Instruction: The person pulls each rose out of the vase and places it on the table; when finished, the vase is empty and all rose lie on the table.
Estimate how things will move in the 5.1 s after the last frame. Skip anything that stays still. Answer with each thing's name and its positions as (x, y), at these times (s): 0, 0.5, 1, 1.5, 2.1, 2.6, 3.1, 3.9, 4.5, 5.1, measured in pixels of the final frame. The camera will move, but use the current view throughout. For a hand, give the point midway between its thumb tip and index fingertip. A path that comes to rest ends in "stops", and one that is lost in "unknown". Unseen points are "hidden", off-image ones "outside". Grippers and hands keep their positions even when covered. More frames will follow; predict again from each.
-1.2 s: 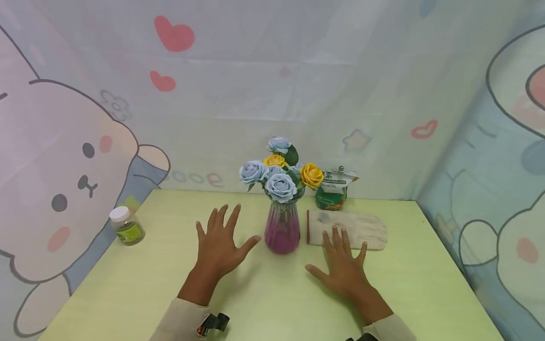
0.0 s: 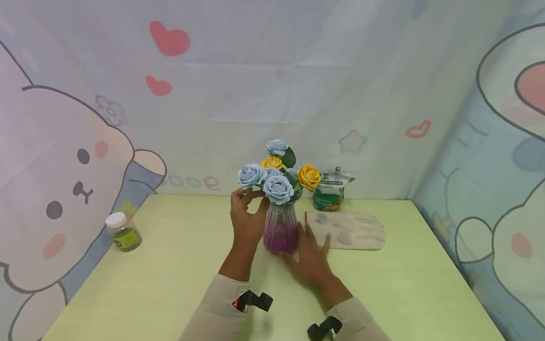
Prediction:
light blue rose: (250, 175) (236, 169) (215, 156) (183, 155) (161, 158) (190, 164) (238, 183) (255, 195) (255, 203) (253, 206)
left hand: (266, 194) (258, 187) (248, 180) (245, 177) (226, 174) (225, 191) (242, 218) (252, 224) (254, 229) (256, 231)

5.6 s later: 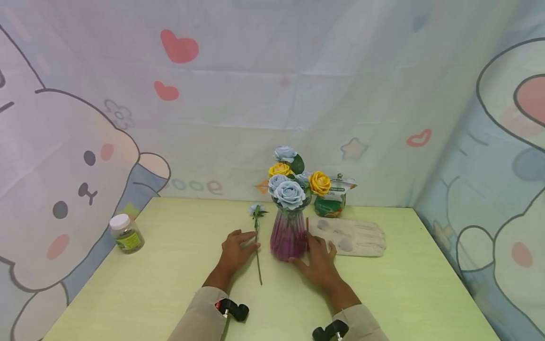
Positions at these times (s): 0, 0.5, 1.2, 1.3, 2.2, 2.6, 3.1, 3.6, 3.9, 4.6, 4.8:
light blue rose: (290, 196) (290, 196) (290, 196) (290, 196) (290, 196) (279, 188) (233, 183) (199, 187) (185, 193) (198, 176) (220, 180)
left hand: (258, 233) (261, 222) (276, 208) (279, 207) (290, 203) (283, 195) (257, 192) (237, 192) (240, 193) (232, 198) (238, 208)

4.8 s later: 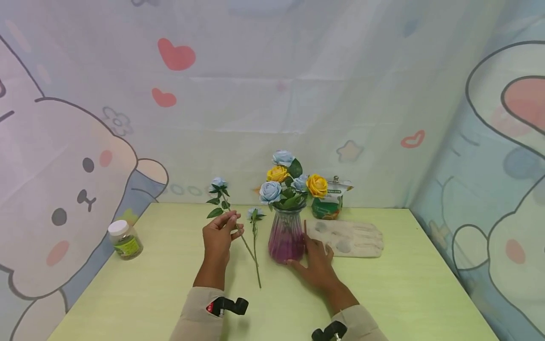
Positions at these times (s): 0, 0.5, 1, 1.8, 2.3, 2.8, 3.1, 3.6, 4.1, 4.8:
light blue rose: (219, 184) (236, 199) (240, 206) (249, 212) stops
light blue rose: (270, 192) (270, 192) (270, 192) (270, 192) (270, 192) (270, 192) (270, 192) (270, 192) (274, 194) (255, 184)
left hand: (237, 211) (241, 227) (246, 231) (252, 236) (254, 233) (260, 217) (266, 209) (274, 202) (276, 199) (262, 188)

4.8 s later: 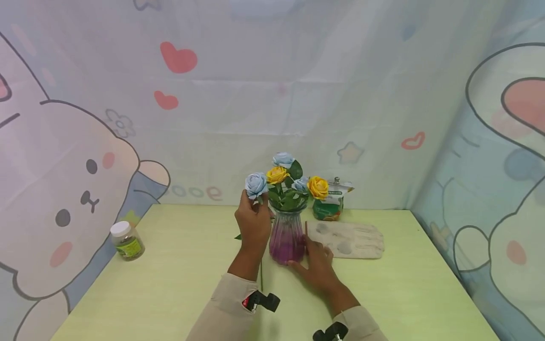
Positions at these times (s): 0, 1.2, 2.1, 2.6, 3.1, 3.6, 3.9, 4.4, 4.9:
light blue rose: (256, 185) (228, 165) (201, 199) (218, 197) (234, 207) (238, 212) stops
left hand: (263, 189) (266, 189) (232, 201) (239, 220) (239, 232) (241, 233) (243, 234) (245, 235) (246, 225)

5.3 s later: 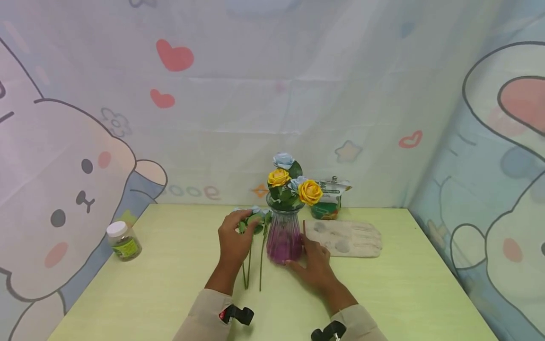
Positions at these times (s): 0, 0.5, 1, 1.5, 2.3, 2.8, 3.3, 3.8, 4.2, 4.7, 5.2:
yellow rose: (278, 178) (278, 178) (279, 177) (257, 163) (244, 162) (236, 157) (221, 162) (192, 169) (180, 190) (208, 184) (223, 198)
left hand: (256, 212) (266, 197) (271, 191) (253, 181) (266, 195) (264, 190) (258, 186) (239, 183) (224, 190) (228, 203) (230, 224)

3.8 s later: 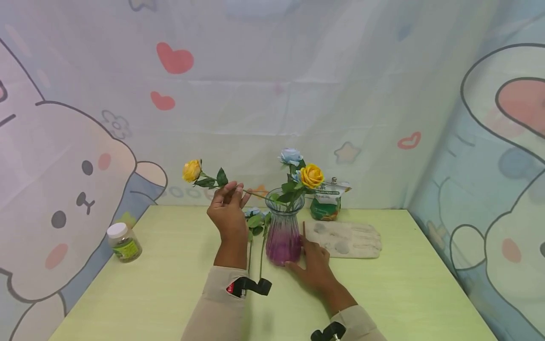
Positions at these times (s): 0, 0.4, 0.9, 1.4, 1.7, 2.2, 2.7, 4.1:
yellow rose: (192, 170) (180, 191) (208, 185) (223, 199) (219, 205) (223, 209) stops
left hand: (239, 184) (224, 191) (228, 204) (230, 225) (227, 230) (229, 231) (233, 234) (270, 210)

